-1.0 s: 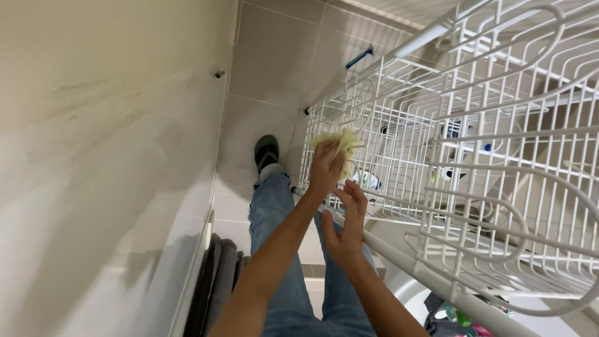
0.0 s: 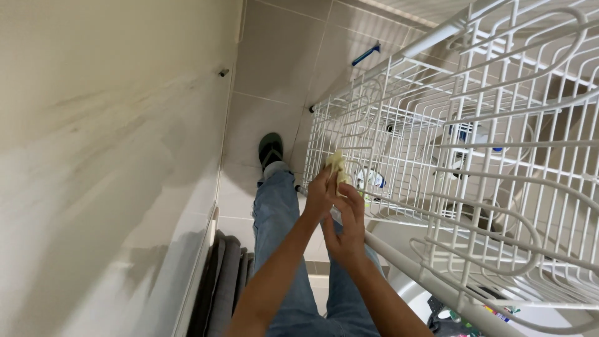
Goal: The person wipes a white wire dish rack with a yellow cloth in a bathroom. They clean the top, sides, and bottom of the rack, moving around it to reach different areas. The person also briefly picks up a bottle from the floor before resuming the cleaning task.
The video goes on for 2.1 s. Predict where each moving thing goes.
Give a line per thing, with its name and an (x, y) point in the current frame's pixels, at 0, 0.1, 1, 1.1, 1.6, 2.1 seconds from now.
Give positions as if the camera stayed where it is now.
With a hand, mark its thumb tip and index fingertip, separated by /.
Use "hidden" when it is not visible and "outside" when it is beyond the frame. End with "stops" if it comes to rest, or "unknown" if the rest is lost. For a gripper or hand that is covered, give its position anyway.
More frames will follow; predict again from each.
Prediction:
yellow cloth: (337, 167) (339, 162) (346, 164) (354, 149) (310, 162) (344, 176)
left hand: (339, 173)/(342, 160) (345, 170)/(347, 155) (349, 177)/(352, 161) (356, 166)/(356, 149) (312, 170)/(309, 157) (336, 191)/(332, 174)
right hand: (325, 210)/(327, 194) (326, 212)/(325, 197) (334, 217)/(335, 203) (335, 219)/(339, 204) (335, 224)/(333, 212) (345, 195)/(350, 183)

